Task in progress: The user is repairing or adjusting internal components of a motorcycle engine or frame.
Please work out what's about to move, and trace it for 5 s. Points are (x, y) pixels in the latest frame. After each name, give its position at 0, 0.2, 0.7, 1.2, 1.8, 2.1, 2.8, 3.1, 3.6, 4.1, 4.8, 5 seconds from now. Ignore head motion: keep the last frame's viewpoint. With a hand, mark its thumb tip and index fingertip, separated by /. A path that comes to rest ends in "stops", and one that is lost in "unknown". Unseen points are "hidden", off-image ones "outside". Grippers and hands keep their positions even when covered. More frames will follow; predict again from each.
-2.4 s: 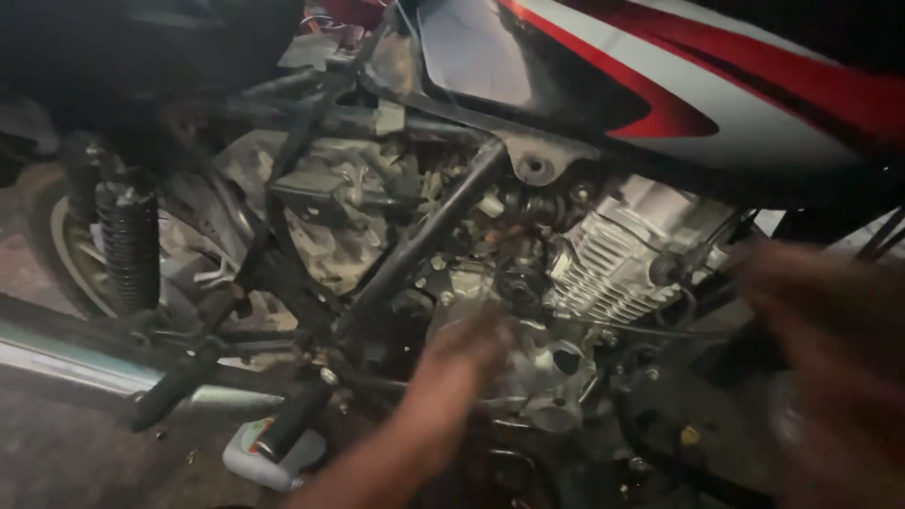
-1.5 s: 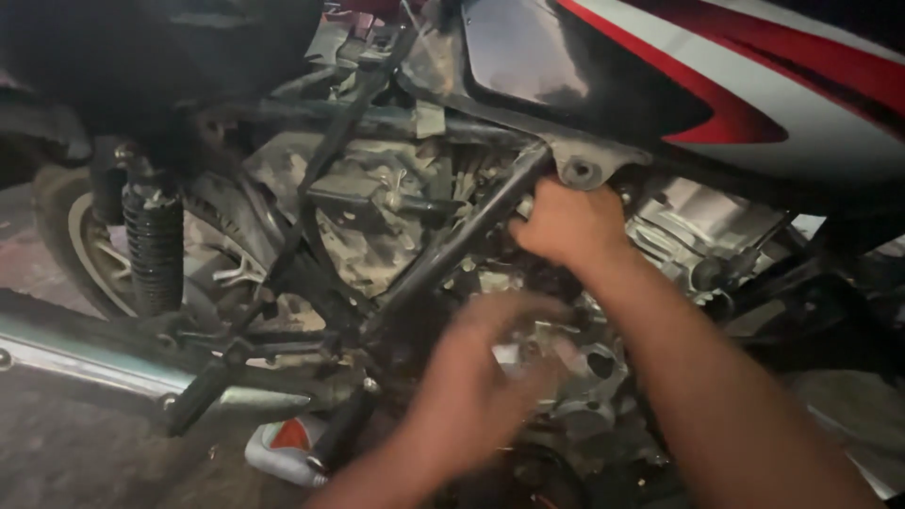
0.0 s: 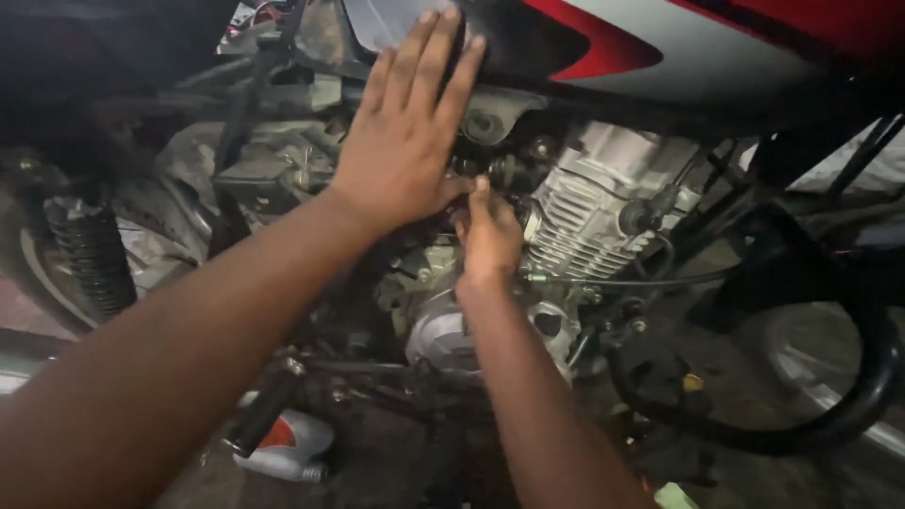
left hand: (477, 187)/(475, 37) (479, 180)/(473, 30) (463, 139)/(465, 35) (437, 206)/(450, 151) (447, 193)/(447, 180) (454, 189)/(446, 186) (467, 173)/(459, 175) (457, 162)/(450, 156) (434, 169)/(433, 153) (444, 174)/(435, 165) (445, 165)/(443, 163) (441, 162)/(436, 166)
right hand: (480, 182)/(466, 188) (484, 182)/(470, 189) (467, 180)/(460, 181) (468, 172)/(460, 170) (477, 183)/(469, 178) (463, 184)/(465, 189) (473, 166)/(467, 170) (473, 186)/(452, 183) (890, 417)/(843, 404) outside/(796, 388) outside/(793, 399) outside/(809, 398)

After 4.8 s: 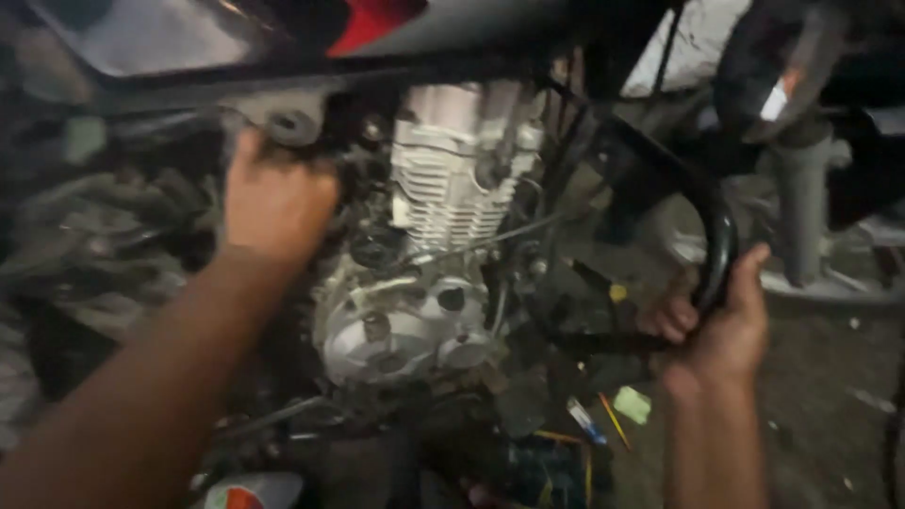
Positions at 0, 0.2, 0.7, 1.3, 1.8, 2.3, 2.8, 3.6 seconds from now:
left hand: (320, 174)/(318, 173) (317, 173)/(313, 178) (326, 165)/(322, 176) (329, 179)/(331, 159) (338, 180)/(333, 182) (327, 184)/(320, 182) (390, 235)/(374, 233) (324, 181)/(351, 186)
right hand: (782, 255)/(701, 294) (784, 249)/(713, 288) (782, 250)/(710, 294) (795, 248)/(718, 286) (808, 243)/(737, 285) (784, 250)/(710, 287) (766, 246)/(694, 284) (744, 253)/(683, 290)

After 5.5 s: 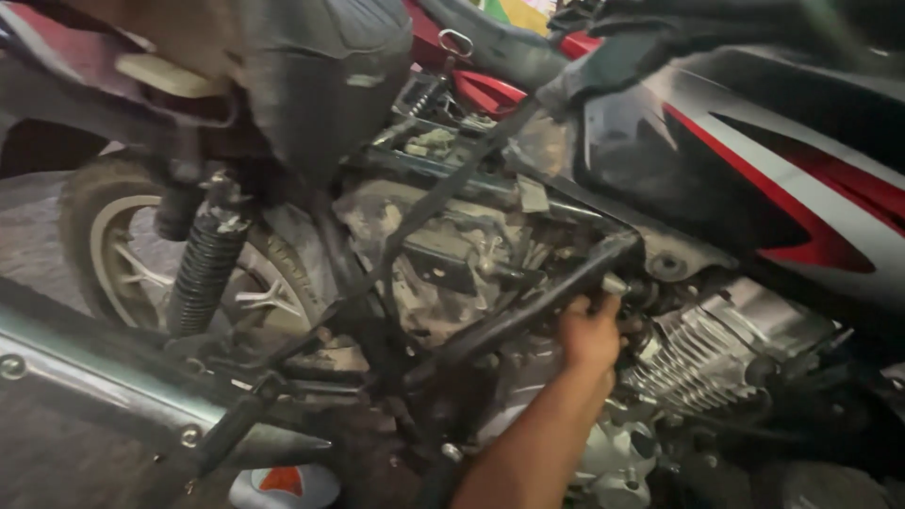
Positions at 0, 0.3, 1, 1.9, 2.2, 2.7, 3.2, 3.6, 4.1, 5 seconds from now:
metal carburetor: (608, 293) (595, 283) (580, 260) (576, 262) (590, 264) (585, 266) (582, 265) (594, 267) (588, 255) (571, 256)
left hand: (617, 294)/(614, 293) (596, 285)/(596, 284) (579, 256)/(580, 269) (568, 254)/(584, 264) (652, 281)/(625, 267) (626, 268)/(608, 273) (623, 263)/(605, 274) (620, 264)/(607, 286) (575, 278)/(569, 269) (555, 252)/(569, 268)

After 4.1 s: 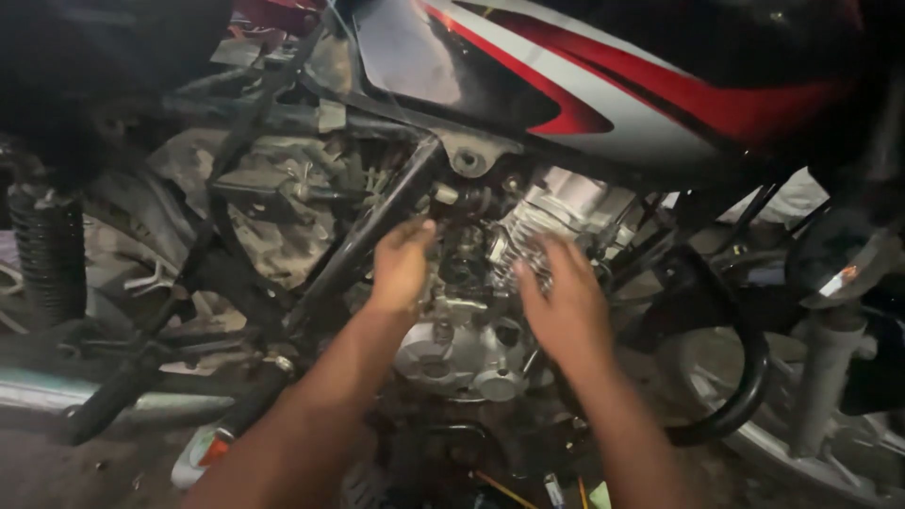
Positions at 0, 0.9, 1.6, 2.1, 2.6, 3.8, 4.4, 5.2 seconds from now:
metal carburetor: (443, 202) (430, 206) (437, 220) (440, 212) (456, 211) (429, 239) (431, 235) (441, 221)
left hand: (432, 227)/(432, 220) (409, 205)/(437, 219) (424, 263)/(406, 257) (415, 233)/(396, 227) (427, 226)/(405, 224) (412, 248)/(410, 242) (413, 248)/(409, 254) (417, 271)/(421, 255)
right hand: (520, 268)/(534, 238) (415, 199)/(437, 193) (415, 198)/(420, 189) (451, 238)/(463, 198) (553, 302)/(553, 289) (431, 213)/(447, 221) (438, 217)/(453, 220) (458, 239)/(474, 225)

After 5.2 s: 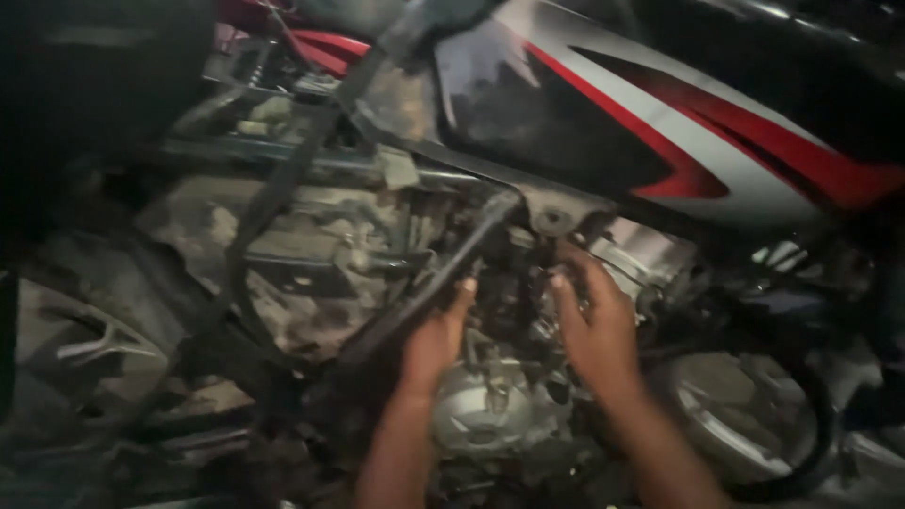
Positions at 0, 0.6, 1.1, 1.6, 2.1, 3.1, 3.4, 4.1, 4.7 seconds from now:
metal carburetor: (509, 254) (506, 243) (525, 238) (521, 242) (508, 235) (521, 234) (507, 223) hidden hidden
left hand: (474, 306)/(471, 286) (489, 324)/(443, 287) (547, 315)/(561, 267) (509, 306)/(501, 258) (499, 282)/(491, 255) (525, 273)/(526, 257) (638, 306)/(641, 280) (537, 225)/(530, 217) (536, 233)/(528, 215)
right hand: (548, 281)/(561, 264) (523, 264)/(559, 233) (515, 267)/(543, 223) (508, 265)/(535, 222) (520, 270)/(546, 219) (522, 260)/(537, 250) (511, 252)/(538, 243) (545, 245)/(553, 228) (531, 239)/(542, 232)

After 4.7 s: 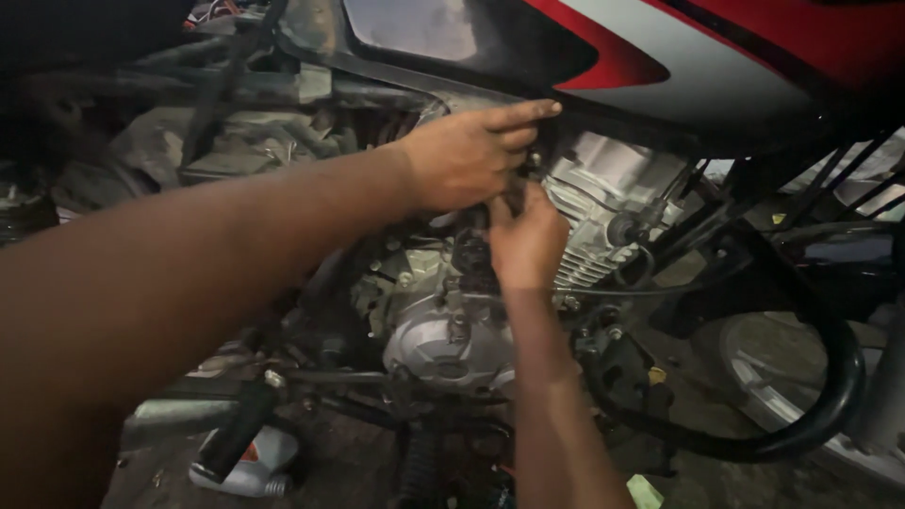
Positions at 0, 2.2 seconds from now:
left hand: (483, 186)/(478, 169) (511, 238)/(520, 214)
right hand: (494, 196)/(507, 188) outside/(683, 491)

